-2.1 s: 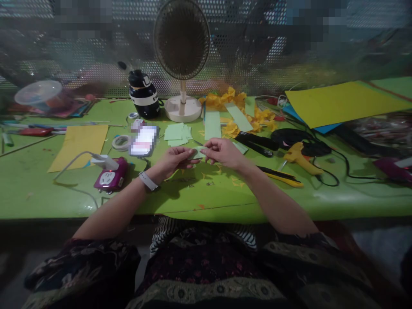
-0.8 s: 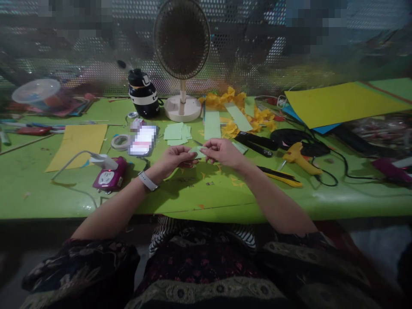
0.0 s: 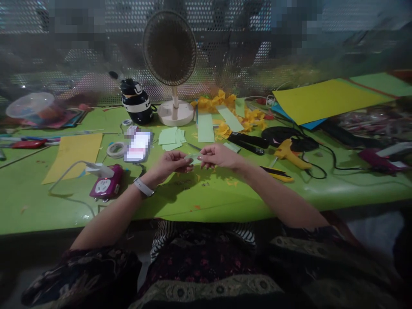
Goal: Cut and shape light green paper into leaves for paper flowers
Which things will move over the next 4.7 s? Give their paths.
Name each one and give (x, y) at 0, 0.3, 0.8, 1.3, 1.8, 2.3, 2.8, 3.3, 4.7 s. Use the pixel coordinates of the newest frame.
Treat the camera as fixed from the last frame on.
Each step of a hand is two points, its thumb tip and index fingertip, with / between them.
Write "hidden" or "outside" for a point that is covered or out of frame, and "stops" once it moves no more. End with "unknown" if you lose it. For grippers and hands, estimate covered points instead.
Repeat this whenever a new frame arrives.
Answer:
light green paper leaf: (196, 160) (200, 162) (217, 165) (257, 168) (266, 171) (216, 169) (202, 172) (197, 174) (202, 173)
black stapler: (248, 142) (248, 142) (248, 142) (251, 143) (265, 126) (187, 152) (183, 164) (186, 168) (184, 169)
left hand: (193, 160)/(189, 161) (199, 165)/(194, 165) (213, 169)/(207, 168) (241, 143)/(246, 132) (257, 133)/(256, 127) (187, 159)/(183, 151) (183, 170)/(181, 163) (185, 174)/(184, 168) (189, 176)/(179, 188)
right hand: (196, 161)/(199, 161) (202, 165)/(205, 165) (219, 168)/(223, 167) (260, 171)/(264, 172) (270, 175)/(274, 177) (220, 172)/(224, 171) (207, 173)/(210, 174) (204, 173)/(205, 174) (206, 174)/(210, 173)

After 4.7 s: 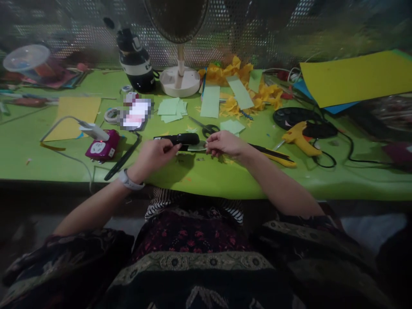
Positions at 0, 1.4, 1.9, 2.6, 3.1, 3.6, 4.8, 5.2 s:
left hand: (183, 147)/(172, 159) (193, 156)/(188, 160) (192, 156)/(189, 159) (172, 122)/(172, 126) (185, 118)/(182, 123) (198, 119)/(187, 130) (201, 122)/(198, 123) (201, 121)/(198, 124)
right hand: (203, 149)/(207, 148) (194, 157)/(201, 156) (195, 156)/(201, 157) (200, 154)/(205, 155) (200, 150)/(203, 150) (199, 149)/(203, 148) stops

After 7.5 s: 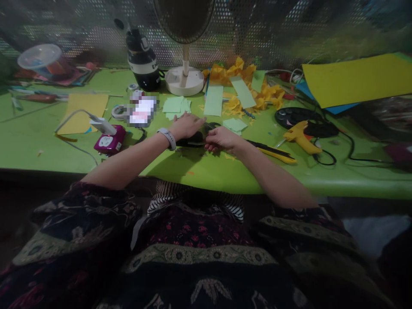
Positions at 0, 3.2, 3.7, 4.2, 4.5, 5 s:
light green paper leaf: (199, 143) hidden hidden hidden (207, 138) (205, 137)
black stapler: (187, 139) (192, 140) (192, 140) (194, 132) (194, 126) (192, 123)
right hand: (203, 144)/(206, 142) (157, 114)/(177, 128) (158, 117)/(177, 127) (189, 99)/(189, 104) (207, 129)/(208, 133) (209, 141)/(203, 134)

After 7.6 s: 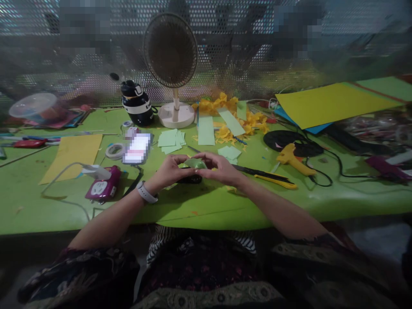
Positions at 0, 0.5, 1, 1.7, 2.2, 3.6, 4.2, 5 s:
light green paper leaf: (196, 163) (196, 165) (196, 157) (198, 154) (196, 158) stops
left hand: (200, 171)/(196, 169) (200, 172)/(198, 171) (192, 155)/(193, 158) (191, 158)/(196, 149) (190, 160)/(197, 152) (191, 161)/(199, 155) (191, 161)/(199, 154) (194, 159)/(195, 147)
right hand: (196, 171)/(192, 161) (196, 162)/(198, 170) (200, 163)/(201, 164) (194, 163)/(199, 166) (200, 158)/(203, 160) (201, 160)/(202, 160) (200, 163)/(200, 155) (201, 159)/(194, 156)

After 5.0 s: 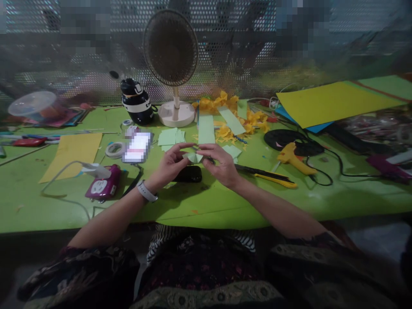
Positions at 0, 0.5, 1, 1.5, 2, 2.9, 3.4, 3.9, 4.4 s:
light green paper leaf: (195, 158) (192, 156) (187, 153) (193, 155) (195, 155) (197, 152) (196, 154) (196, 158) (194, 152)
left hand: (195, 158)/(195, 146) (194, 159)/(191, 139) (190, 155)/(188, 138) (192, 155)/(190, 146) (190, 157)/(194, 149) (188, 150)/(189, 141) (187, 151)/(189, 144) (191, 160)/(198, 151) (190, 153)/(189, 149)
right hand: (201, 158)/(195, 155) (200, 161)/(192, 156) (189, 172)/(184, 150) (202, 158)/(200, 151) (202, 157)/(199, 157) (201, 153)/(203, 154) (202, 155)/(204, 156) (202, 158)/(203, 160) (208, 150)/(206, 146)

